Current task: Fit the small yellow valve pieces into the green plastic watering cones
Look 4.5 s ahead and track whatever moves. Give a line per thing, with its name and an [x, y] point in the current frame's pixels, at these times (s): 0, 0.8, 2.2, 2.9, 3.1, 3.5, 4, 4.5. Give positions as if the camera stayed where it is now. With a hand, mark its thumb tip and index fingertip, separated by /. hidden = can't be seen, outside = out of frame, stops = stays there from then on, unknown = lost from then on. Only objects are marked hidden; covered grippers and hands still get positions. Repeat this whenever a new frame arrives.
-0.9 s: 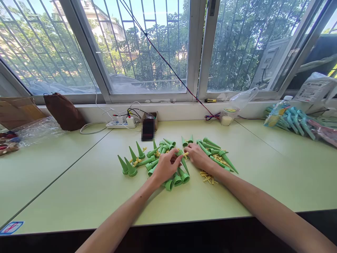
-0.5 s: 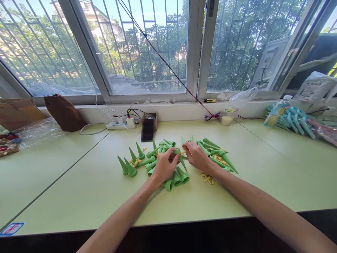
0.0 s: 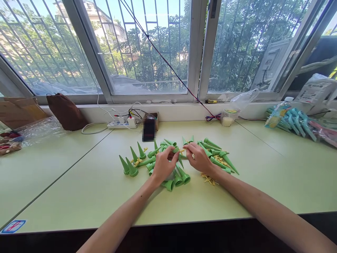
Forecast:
right hand: [187, 150]/[182, 150] [187, 152]/[182, 152] [184, 153]/[182, 152] [184, 153]/[184, 153] [184, 151]/[185, 156] [184, 152]/[184, 155] [184, 152]/[187, 158] [184, 152]/[192, 160]

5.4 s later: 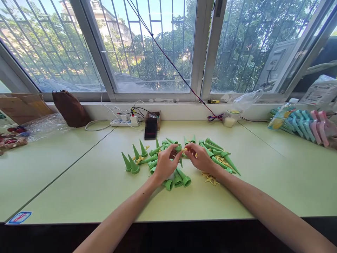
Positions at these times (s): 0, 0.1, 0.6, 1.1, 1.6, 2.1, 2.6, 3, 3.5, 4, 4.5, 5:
green plastic watering cone: [180, 155] [179, 155] [180, 155] [180, 155] [181, 151] [151, 138] [141, 148] [140, 168] stops
green plastic watering cone: [167, 184] [167, 184] [167, 184] [167, 184] [167, 184] [167, 184] [167, 184] [167, 184] [167, 184] [168, 184] [174, 172] [182, 139]
small yellow valve: [184, 150] [184, 150] [185, 150] [185, 150] [186, 148] [158, 132] [148, 147] hidden hidden hidden hidden hidden
left hand: [183, 152]/[181, 149] [183, 152]/[180, 149] [184, 153]/[181, 148] [184, 152]/[181, 147] [183, 156]/[186, 148] [155, 137]/[155, 136] [144, 146]/[141, 156] [145, 163]/[139, 174] [151, 170]/[148, 167] [170, 185]/[167, 188] [176, 182]/[175, 172] [185, 149]/[186, 143]
right hand: [185, 151]/[185, 152] [185, 151]/[185, 152] [187, 150]/[190, 157] [187, 151]/[186, 153] [188, 147]/[188, 152] [188, 148]/[187, 154] [187, 150]/[187, 156] [186, 151]/[188, 158] [184, 154]/[185, 160] [179, 160]/[185, 166] [180, 159]/[184, 165] [188, 149]/[187, 149]

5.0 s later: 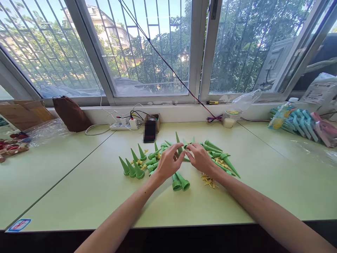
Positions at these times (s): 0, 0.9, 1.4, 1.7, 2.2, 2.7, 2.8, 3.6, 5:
green plastic watering cone: [179, 143] [179, 153] [180, 154] [181, 155] [177, 151] [176, 150] [177, 150] [178, 150] [177, 154]
left hand: [184, 152]/[185, 146] [182, 157]/[180, 145] [183, 158]/[183, 152] [183, 158]/[183, 153] [181, 154]/[180, 151] [180, 154]/[179, 151] [181, 154]/[179, 151] [181, 154]/[180, 152] [183, 157]/[182, 154]
right hand: [187, 152]/[186, 151] [187, 155]/[186, 153] [184, 159]/[181, 155] [186, 158]/[185, 158] [186, 155]/[185, 158] unknown

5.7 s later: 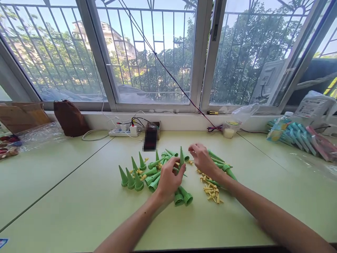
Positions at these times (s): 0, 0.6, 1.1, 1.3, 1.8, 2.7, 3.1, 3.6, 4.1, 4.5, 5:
green plastic watering cone: [182, 159] [178, 157] [182, 159] [183, 160] [181, 170] [186, 159] [186, 152] [188, 160] [188, 162] stops
left hand: [185, 164]/[184, 163] [184, 160]/[184, 160] [187, 164]/[188, 163] [189, 165]/[189, 166] [184, 175]/[186, 168] [190, 163]/[189, 160] [191, 158]/[189, 156] [189, 164]/[190, 163] [190, 167]/[190, 165] [189, 166]/[190, 166] [190, 167]/[193, 164]
right hand: [192, 151]/[188, 152] [191, 161]/[185, 159] [193, 164]/[185, 160] [193, 165]/[185, 161] [194, 172]/[186, 159] [191, 160]/[188, 162] [193, 158]/[187, 155] [195, 163]/[189, 159] [195, 165]/[190, 161] stops

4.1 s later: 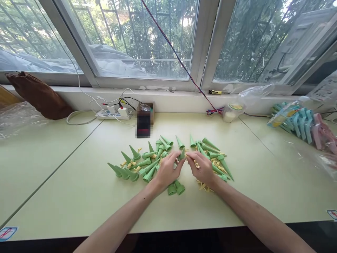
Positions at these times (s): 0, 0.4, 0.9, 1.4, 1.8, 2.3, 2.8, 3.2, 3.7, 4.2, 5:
right hand: [189, 159]/[184, 156] [190, 158]/[185, 156] [190, 158]/[185, 156] [190, 158]/[186, 156] [193, 156]/[187, 155] [193, 157]/[187, 156] [192, 158]/[187, 156] [191, 158]/[187, 156] [191, 157]/[186, 157] [189, 157]/[186, 159] [189, 156]/[188, 162]

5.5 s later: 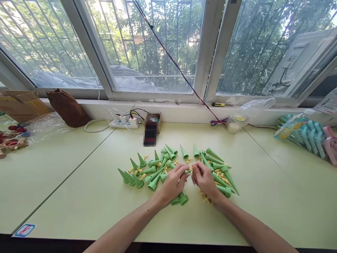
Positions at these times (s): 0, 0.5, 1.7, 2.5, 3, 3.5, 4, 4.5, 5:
green plastic watering cone: [186, 172] [186, 168] [183, 167] [184, 165] [185, 171] [185, 169] [188, 165] [185, 171] [187, 167]
left hand: [188, 174]/[193, 171] [187, 170]/[193, 169] [185, 168]/[186, 169] [185, 167]/[188, 163] [185, 162]/[186, 162] [188, 170]/[187, 161] [187, 168]/[184, 160] [184, 162]/[185, 165] [189, 170]/[184, 157]

